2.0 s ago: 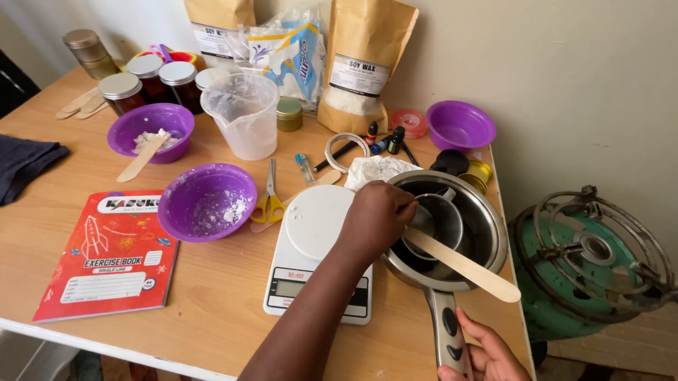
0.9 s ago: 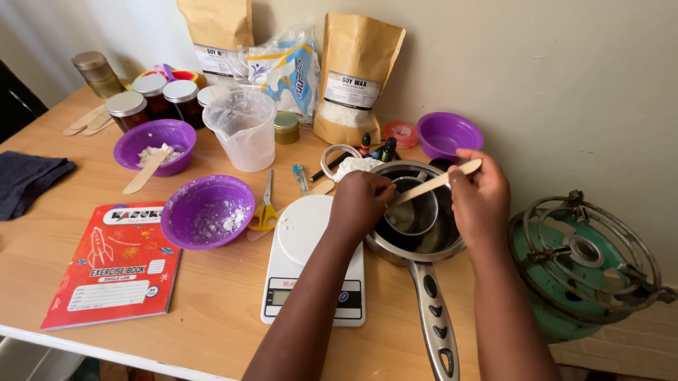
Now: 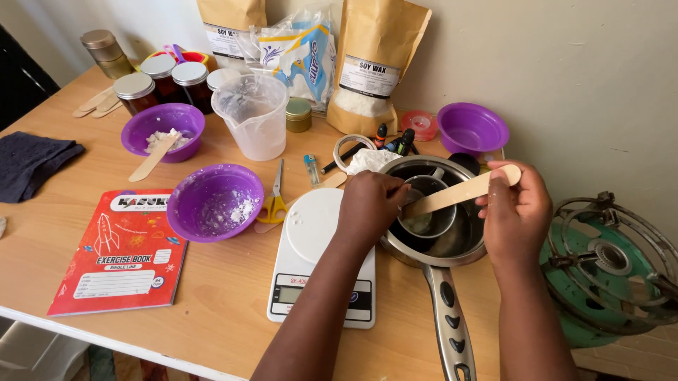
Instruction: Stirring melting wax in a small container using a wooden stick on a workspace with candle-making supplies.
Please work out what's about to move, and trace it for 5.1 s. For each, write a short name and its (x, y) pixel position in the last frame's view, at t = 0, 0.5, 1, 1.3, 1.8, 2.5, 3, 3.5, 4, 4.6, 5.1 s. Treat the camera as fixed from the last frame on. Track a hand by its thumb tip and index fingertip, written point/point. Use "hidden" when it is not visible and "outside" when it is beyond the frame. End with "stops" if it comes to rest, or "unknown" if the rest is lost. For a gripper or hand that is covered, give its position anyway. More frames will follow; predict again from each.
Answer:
wooden stirring stick: (459, 193) (460, 195) (476, 196) (461, 201) (455, 198) (451, 216) (456, 204) (455, 220) (470, 209) (455, 220) (463, 211)
left hand: (405, 188)/(401, 203) (410, 188)/(403, 209) (412, 192)/(413, 198) (414, 194)/(417, 193) (412, 195)/(414, 193) (413, 192)/(415, 189) (409, 189)/(410, 183) (403, 191)/(406, 192) (407, 192)/(411, 187) (414, 197)/(416, 192) (413, 197)/(417, 193)
right hand: (500, 176)/(490, 166) (489, 181)/(482, 172) (505, 175)/(494, 170) (501, 178)/(482, 177) (482, 184)/(465, 187) (480, 206)/(466, 198) (458, 207)/(443, 201) (471, 205)/(456, 209) (504, 202)/(485, 200) (478, 199)/(462, 204) (481, 203)/(468, 203)

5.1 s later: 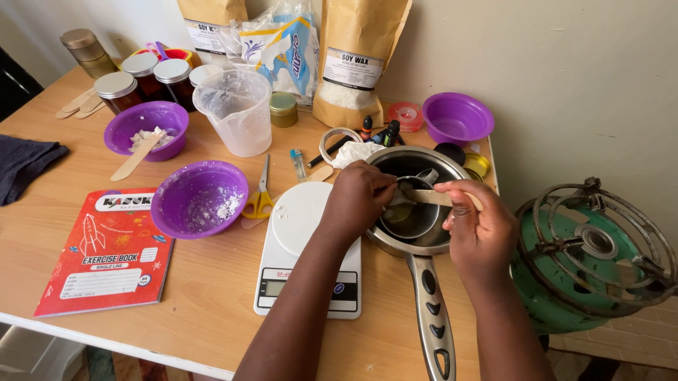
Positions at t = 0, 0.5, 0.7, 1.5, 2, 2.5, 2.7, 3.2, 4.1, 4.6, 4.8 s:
wooden stirring stick: (439, 198) (434, 203) (435, 204) (459, 188) (427, 203) (437, 196) (448, 196) (443, 201) (443, 203) (437, 206) (435, 207)
right hand: (456, 189)/(445, 190) (460, 188)/(445, 189) (455, 191)/(447, 190) (495, 187)/(481, 187) (445, 192)/(434, 191) (443, 196)/(438, 195) (479, 190)/(464, 192) (455, 189)/(447, 193) (465, 193)/(457, 203) (450, 196)/(443, 205) (445, 195)/(435, 203)

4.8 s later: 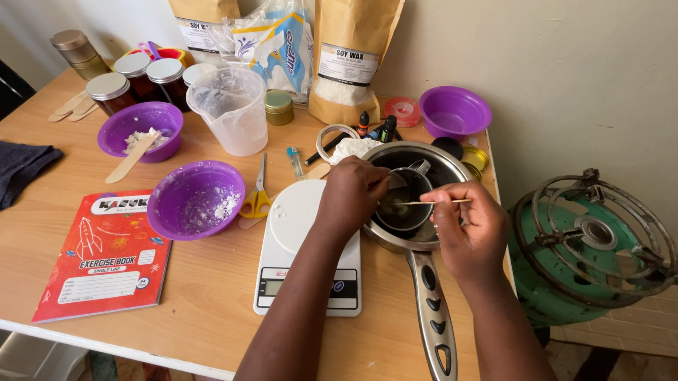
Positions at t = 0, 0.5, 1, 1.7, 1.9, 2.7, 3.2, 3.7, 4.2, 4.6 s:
wooden stirring stick: (432, 202) (431, 200) (438, 190) (440, 189) (444, 190) (430, 203) (435, 202) (442, 200) (437, 194) (445, 189)
right hand: (441, 190)/(432, 198) (450, 190)/(441, 196) (450, 186)/(443, 190) (461, 185)/(453, 192) (458, 185)/(451, 191) (445, 195)/(440, 191) (455, 188)/(447, 190) (472, 184)/(464, 188) (450, 182)/(447, 181) (460, 185)/(452, 186)

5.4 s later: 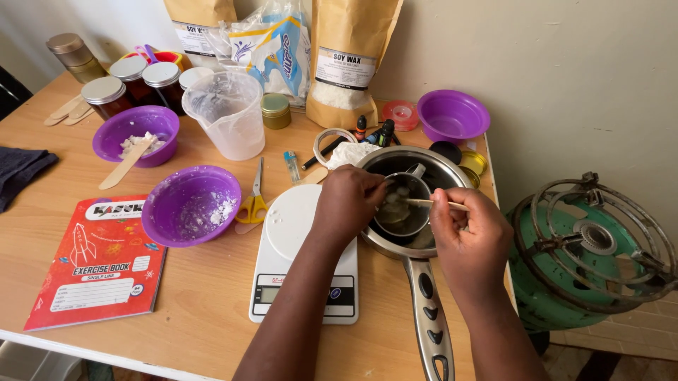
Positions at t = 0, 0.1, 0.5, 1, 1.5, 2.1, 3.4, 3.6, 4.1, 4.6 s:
wooden stirring stick: (432, 203) (434, 200) (425, 204) (429, 211) (447, 196) (429, 205) (439, 199) (445, 202) (431, 212) (440, 200)
right hand: (441, 192)/(437, 197) (439, 190)/(433, 194) (414, 200)/(417, 199) (431, 199)/(434, 193) (458, 191)/(458, 190) (438, 197)/(439, 195) (439, 191)/(442, 194) (464, 192)/(461, 196) (439, 191)/(441, 201) (440, 191)/(442, 194)

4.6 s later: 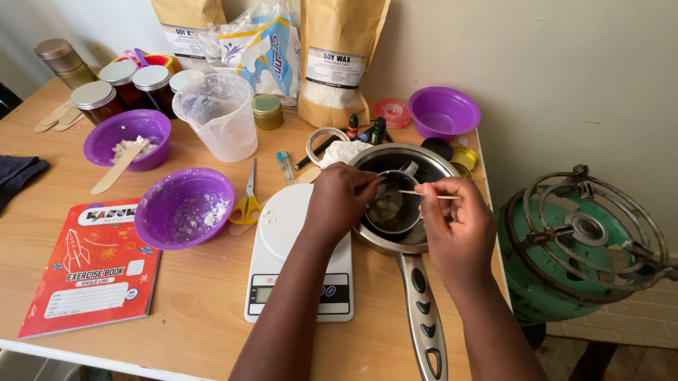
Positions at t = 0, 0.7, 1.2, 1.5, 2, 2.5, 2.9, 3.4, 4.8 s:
wooden stirring stick: (428, 195) (421, 205) (428, 192) (433, 198) (423, 202) (431, 194) (419, 206) (426, 197) (430, 195)
right hand: (428, 186)/(430, 189) (429, 187)/(431, 194) (432, 186)/(436, 189) (452, 187)/(450, 192) (433, 185)/(433, 192) (441, 185)/(442, 189) (428, 188)/(429, 196) (434, 184)/(437, 189) (439, 185)/(440, 188)

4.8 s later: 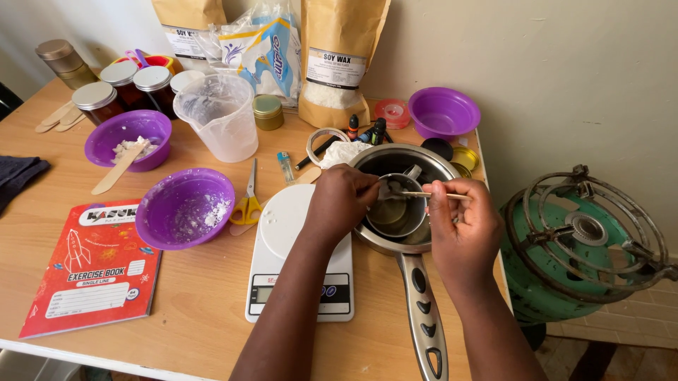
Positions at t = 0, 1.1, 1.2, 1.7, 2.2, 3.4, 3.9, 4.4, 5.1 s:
right hand: (439, 185)/(441, 188) (437, 184)/(441, 189) (436, 185)/(438, 190) (418, 196)/(416, 192) (442, 189)/(439, 192) (443, 183)/(438, 191) (450, 181)/(450, 190) (446, 183)/(449, 187) (446, 188)/(443, 192)

